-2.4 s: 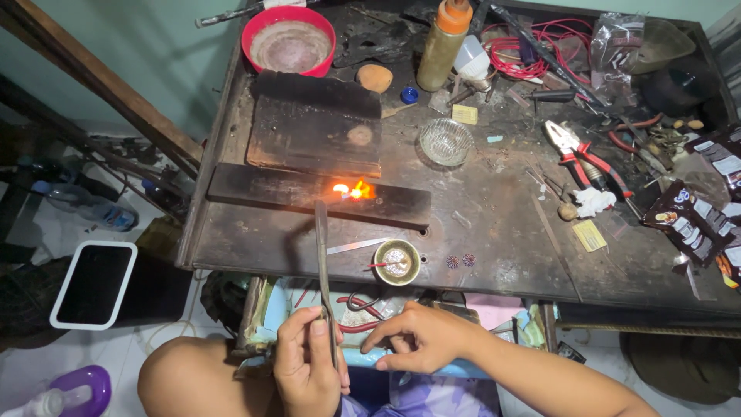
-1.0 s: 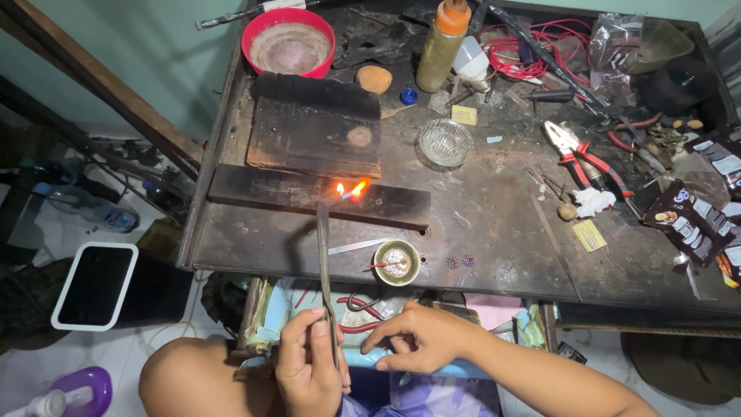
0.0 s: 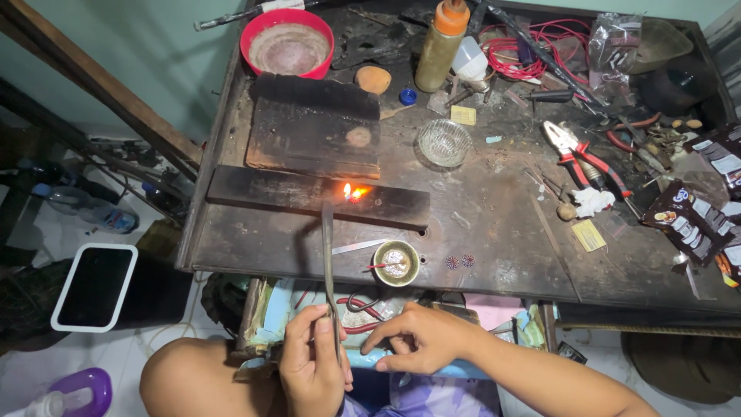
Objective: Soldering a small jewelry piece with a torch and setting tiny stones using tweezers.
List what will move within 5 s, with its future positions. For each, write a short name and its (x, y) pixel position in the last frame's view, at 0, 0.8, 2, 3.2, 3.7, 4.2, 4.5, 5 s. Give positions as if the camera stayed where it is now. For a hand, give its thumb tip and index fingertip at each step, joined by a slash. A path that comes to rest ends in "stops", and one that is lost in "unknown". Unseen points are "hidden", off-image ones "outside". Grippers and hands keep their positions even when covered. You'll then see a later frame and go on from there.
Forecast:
metal gas torch with black hose: (329, 287) (331, 283) (64, 199) hidden hidden hidden hidden hidden
steel tweezers: (358, 246) (358, 246) (358, 246) (358, 246) (358, 246) (366, 248) (337, 245) (335, 172)
left hand: (324, 326)/(328, 308) (325, 321)/(327, 303) (48, 194)/(37, 162) (177, 180)/(182, 178) (124, 242)/(114, 242) (353, 256)/(355, 246) (312, 248)/(322, 246) (320, 184)/(326, 183)
right hand: (379, 366)/(367, 355) (379, 366)/(367, 355) (383, 369)/(370, 357) (380, 370)/(367, 358) (372, 364)/(367, 343) (370, 355)/(386, 344) (363, 379)/(384, 352) (366, 384)/(384, 365)

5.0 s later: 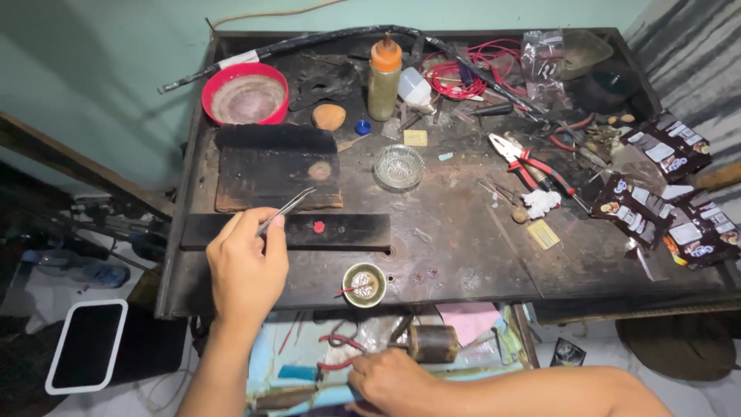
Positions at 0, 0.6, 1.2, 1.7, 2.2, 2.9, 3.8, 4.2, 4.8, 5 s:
steel tweezers: (286, 208) (273, 232) (266, 228) (279, 250) (283, 250) (285, 250) (290, 250) stops
blue-lined wooden tool drawer: (380, 353) (386, 360) (388, 371) (379, 354) stops
left hand: (273, 221)/(279, 220) (271, 235)/(274, 240) (257, 239)/(264, 239) (273, 257)/(277, 258) (280, 255)/(282, 256) (282, 256)/(284, 257) (287, 258)/(290, 256) (285, 258)/(285, 255) (286, 259)/(288, 259) (288, 260)/(292, 260)
right hand: (348, 404)/(364, 383) (351, 410)/(371, 410) outside outside/(385, 406) (359, 377)/(375, 377) (363, 367)/(382, 368) (364, 364)/(383, 366) stops

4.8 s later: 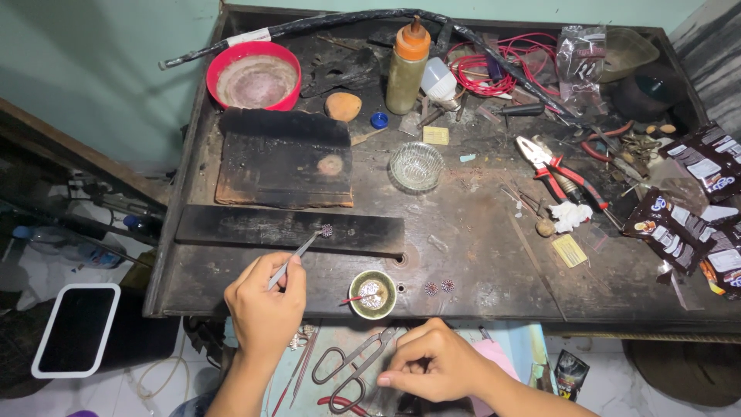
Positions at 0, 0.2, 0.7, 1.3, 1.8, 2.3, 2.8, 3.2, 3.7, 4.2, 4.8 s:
steel tweezers: (295, 255) (298, 255) (337, 262) (339, 284) (337, 297) (337, 298) (344, 295) (348, 291) (349, 297) (358, 305) (366, 307)
small flower-shaped jewelry piece: (326, 231) (328, 230) (365, 238) (377, 265) (375, 281) (373, 284) (382, 274) (385, 269) (387, 281) (394, 291) (404, 290)
left hand: (292, 261)/(294, 262) (294, 263)/(298, 263) (322, 268)/(322, 262) (320, 285)/(322, 285) (309, 292)/(317, 300) (301, 293)/(313, 301) (321, 302)/(324, 298) (322, 303)/(329, 296) (325, 304)/(328, 301) (328, 310)/(333, 310) (342, 313)/(347, 312)
right hand: (376, 380)/(396, 383) (376, 381)/(396, 383) (385, 382)/(403, 386) (393, 386)/(410, 393) (399, 384)/(418, 391) (402, 381)/(420, 391) (404, 378)/(422, 390) (404, 375)/(423, 387) (409, 374)/(425, 386) (461, 322)/(450, 341) (491, 292)/(477, 281)

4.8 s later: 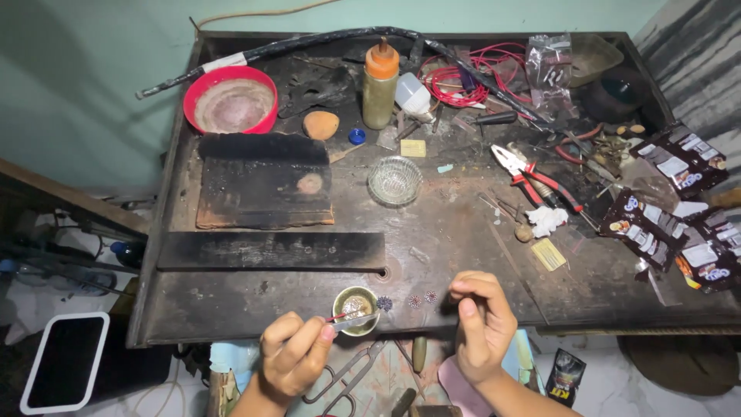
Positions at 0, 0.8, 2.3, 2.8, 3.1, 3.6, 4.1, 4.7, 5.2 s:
steel tweezers: (348, 322) (350, 320) hidden (222, 96) (225, 95) (232, 77) (272, 138) (296, 150) (337, 206)
small flower-shaped jewelry piece: (384, 303) (385, 301) (241, 117) (240, 85) (243, 89) (251, 52) (300, 123) (318, 124) (368, 189)
left hand: (324, 330)/(329, 329) (328, 335)/(331, 325) (207, 121)/(198, 120) (205, 94)/(203, 100) (214, 105)/(207, 106) (224, 96)/(224, 109) (268, 134)/(263, 148) (291, 163)/(287, 173) (328, 213)/(320, 226)
right hand: (467, 301)/(454, 290) (474, 311)/(461, 288) (451, 314)/(439, 287) (449, 313)/(437, 288) (449, 314)/(436, 289) (450, 316)/(437, 290) (454, 318)/(440, 291) (454, 318)/(440, 292) (439, 304)/(440, 286)

